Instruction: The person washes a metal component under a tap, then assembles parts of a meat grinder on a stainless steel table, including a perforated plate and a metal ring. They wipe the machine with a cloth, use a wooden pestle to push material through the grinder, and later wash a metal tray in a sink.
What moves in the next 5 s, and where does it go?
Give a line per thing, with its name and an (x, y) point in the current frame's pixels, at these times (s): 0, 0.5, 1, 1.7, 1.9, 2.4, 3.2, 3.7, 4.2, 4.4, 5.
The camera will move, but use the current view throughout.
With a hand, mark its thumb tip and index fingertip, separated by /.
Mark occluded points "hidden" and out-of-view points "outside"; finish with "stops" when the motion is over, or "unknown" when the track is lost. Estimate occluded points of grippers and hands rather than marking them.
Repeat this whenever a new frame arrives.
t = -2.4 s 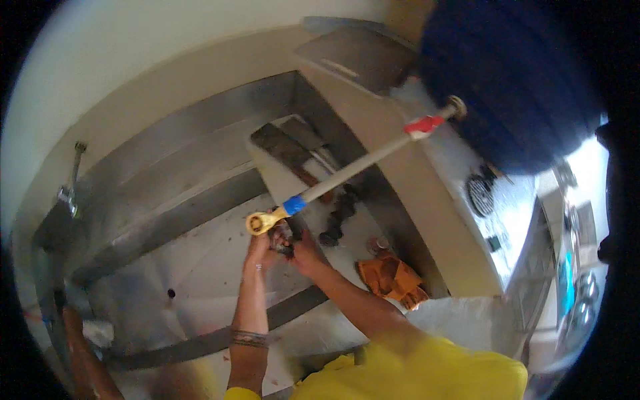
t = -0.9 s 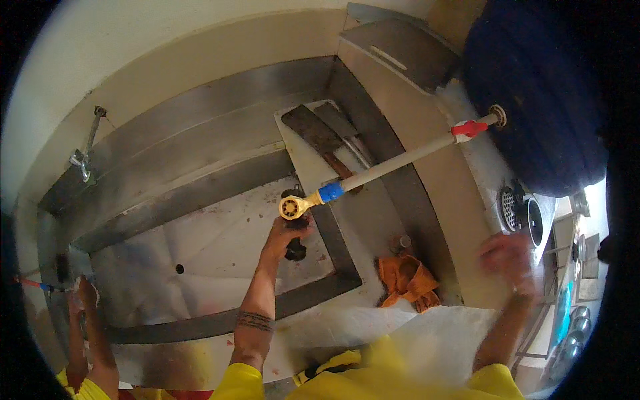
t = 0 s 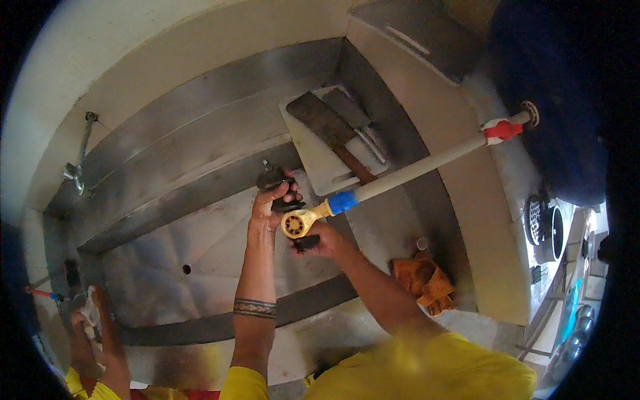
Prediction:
dark metal grinder auger: (287, 205) (269, 200) (318, 235) (317, 243) (315, 233) (315, 239) (303, 254) (328, 260) (338, 295) (332, 299) (387, 324)
shiny metal ring: (552, 234) (552, 234) (552, 234) (552, 234) (552, 234) (552, 234) (552, 234) (552, 234) (552, 234) (552, 234) (585, 246)
left hand: (286, 187)/(287, 172) (277, 178)/(271, 167) (304, 203)/(304, 194) (313, 208)/(313, 191) (311, 208)/(308, 198) (310, 205)/(308, 196) (260, 213)/(297, 194) (268, 179)/(275, 175) (321, 271)/(338, 258) (322, 274)/(332, 271) (368, 314)/(390, 287)
right hand: (302, 225)/(293, 225) (281, 240)/(281, 223) (313, 249)/(316, 230) (312, 258)/(310, 242) (316, 251)/(316, 231) (305, 249)/(314, 229) (296, 256)/(290, 249) (311, 259)/(311, 256) (340, 293)/(344, 280) (515, 251)/(519, 242) (571, 264)/(571, 248)

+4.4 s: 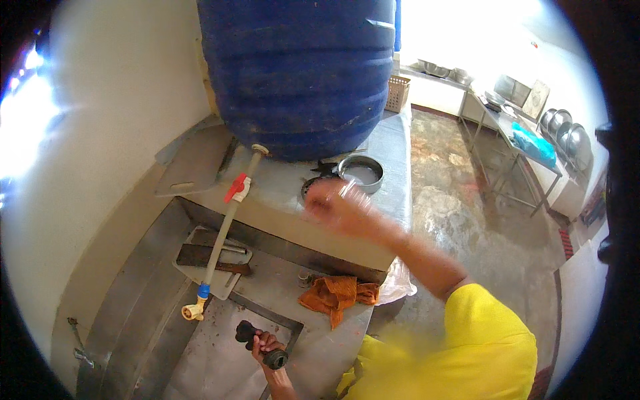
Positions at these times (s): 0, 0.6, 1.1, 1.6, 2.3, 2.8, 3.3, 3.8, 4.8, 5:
dark metal grinder auger: (260, 344) (278, 334) (266, 341) (271, 325) (280, 324) (279, 323) (275, 330) (273, 333) (270, 349) (272, 363)
shiny metal ring: (361, 173) (363, 154) (268, 318) (279, 311) (291, 309) (288, 306) (284, 312) (281, 317) (272, 331) (271, 345)
cross-shaped grinder blade: (324, 168) (324, 168) (324, 168) (317, 168) (326, 159) (302, 233) (277, 307) (289, 320) (288, 336) (287, 350)
round perforated metal plate: (311, 187) (311, 187) (311, 187) (311, 187) (311, 187) (311, 187) (311, 187) (313, 190) (317, 196) (338, 286)
left hand: (253, 337)/(256, 331) (286, 337)/(282, 312) (275, 344)/(268, 316) (284, 327)/(283, 306) (298, 321)/(296, 304) (291, 315)/(292, 304) (279, 324)/(283, 314) (279, 324)/(284, 311) (277, 341)/(283, 329) (276, 355)/(281, 342)
right hand: (312, 226)/(313, 218) (362, 179)/(361, 168) (285, 329)/(273, 317) (339, 176)/(313, 173) (331, 163)/(325, 158) (304, 234)/(302, 231) (284, 324)/(278, 319) (284, 195)/(283, 177) (312, 197)/(311, 161) (334, 280)/(324, 244)

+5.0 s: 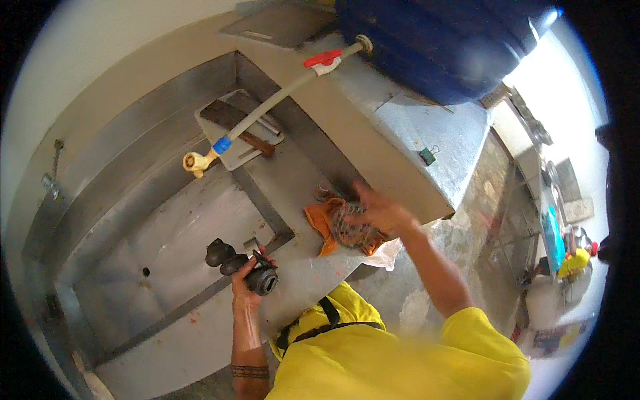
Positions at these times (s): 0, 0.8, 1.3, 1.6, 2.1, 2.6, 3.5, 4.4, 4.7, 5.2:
dark metal grinder auger: (241, 266) outside outside outside hidden hidden hidden hidden hidden hidden
shiny metal ring: (252, 247) outside outside outside outside hidden hidden hidden hidden hidden
cross-shaped grinder blade: (264, 260) (288, 399) outside outside outside hidden hidden hidden hidden hidden
round perforated metal plate: (351, 224) (323, 263) (209, 383) outside outside hidden hidden hidden hidden hidden
orange cloth: (332, 225) (292, 258) (199, 385) outside hidden hidden hidden hidden hidden hidden
left hand: (251, 261)/(261, 248) outside outside outside outside unknown
right hand: (350, 216)/(360, 176) (313, 249)/(294, 241) (196, 378)/(188, 371) outside unknown

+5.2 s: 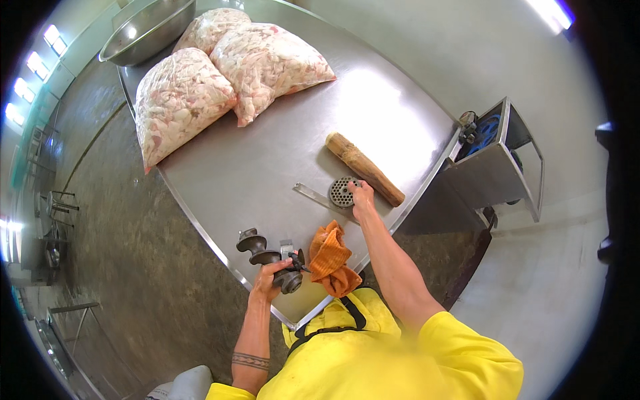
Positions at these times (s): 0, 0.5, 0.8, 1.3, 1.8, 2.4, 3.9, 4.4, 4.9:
dark metal grinder auger: (269, 260) (270, 254) (266, 237) (285, 223) (291, 221) (231, 213) (274, 225) stops
shiny metal ring: (288, 249) (288, 246) (282, 232) (272, 229) (282, 229) stops
cross-shaped grinder blade: (299, 262) (303, 254) (303, 239) (312, 210) stops
orange cloth: (331, 260) (331, 260) (331, 260) (331, 260) (331, 260) (333, 256) (474, 271) (517, 245) (526, 244)
left hand: (287, 259)/(295, 260) (290, 252)/(298, 252) (288, 244)/(290, 239) (299, 237)/(293, 230) (299, 228)/(288, 228) (234, 223)/(229, 215) (406, 262)/(402, 238) (510, 249)/(510, 236) (528, 227)/(527, 225)
right hand: (348, 181)/(352, 180) (330, 203)/(335, 199) (292, 241)/(301, 236) (307, 210)/(318, 203) (317, 217)/(325, 208) (332, 251)/(341, 232) (477, 271)/(465, 256) (517, 250)/(512, 240) (516, 247)/(512, 237)

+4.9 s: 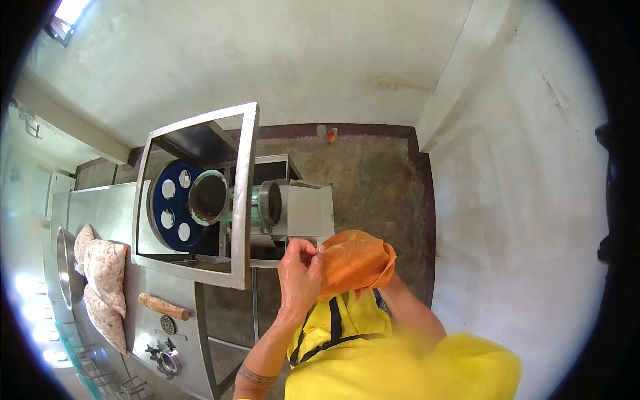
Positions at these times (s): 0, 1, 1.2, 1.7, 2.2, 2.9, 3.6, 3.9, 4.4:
orange cloth: (355, 262) (318, 198) (318, 197) (318, 216) (308, 228) (302, 228) (303, 207) (302, 207) (238, 216)
left hand: (322, 248)/(313, 250) (144, 243)/(148, 250) (141, 239)/(145, 249) (137, 240)/(141, 247) (138, 242)/(141, 246) (138, 235)/(144, 243) (139, 237)/(143, 243) (140, 241)/(144, 247) (142, 239)/(145, 248)
right hand: (350, 267)/(342, 250) (272, 237)/(263, 227) (255, 236)/(247, 227) (307, 229)/(301, 219) (292, 228)/(288, 217) (287, 234)/(279, 224) (281, 185)/(278, 181) (287, 235)/(279, 226) (256, 228)/(252, 223)

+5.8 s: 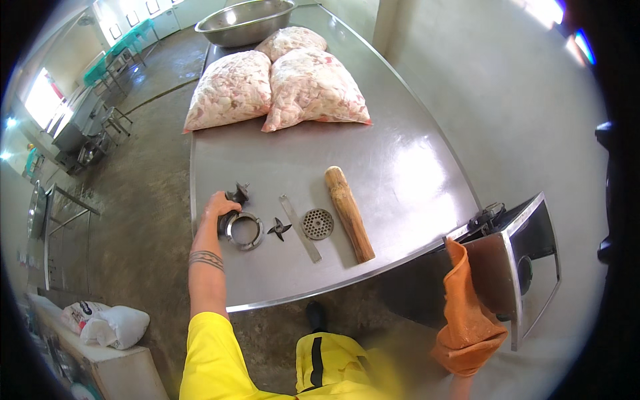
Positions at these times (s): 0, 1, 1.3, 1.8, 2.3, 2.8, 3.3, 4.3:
dark metal grinder auger: (231, 206) (487, 339) (514, 352) (525, 334) (516, 327) hidden hidden hidden
orange cloth: (466, 320) (469, 376) (483, 389) (492, 357) (488, 351) (495, 322) (495, 325) (496, 329)
left hand: (238, 209)/(226, 200) (433, 376)/(438, 360) (477, 375)/(482, 369) (533, 255)/(537, 243) (498, 218)/(478, 204) (497, 220)/(479, 205) (497, 223)/(481, 208) (500, 232)/(483, 211)
right hand: (452, 326)/(458, 320) (458, 378)/(462, 355) (477, 386)/(478, 374) (487, 357)/(486, 349) (484, 346)/(484, 340) (492, 312)/(492, 308) (493, 319)/(490, 318) (490, 323)/(491, 312)

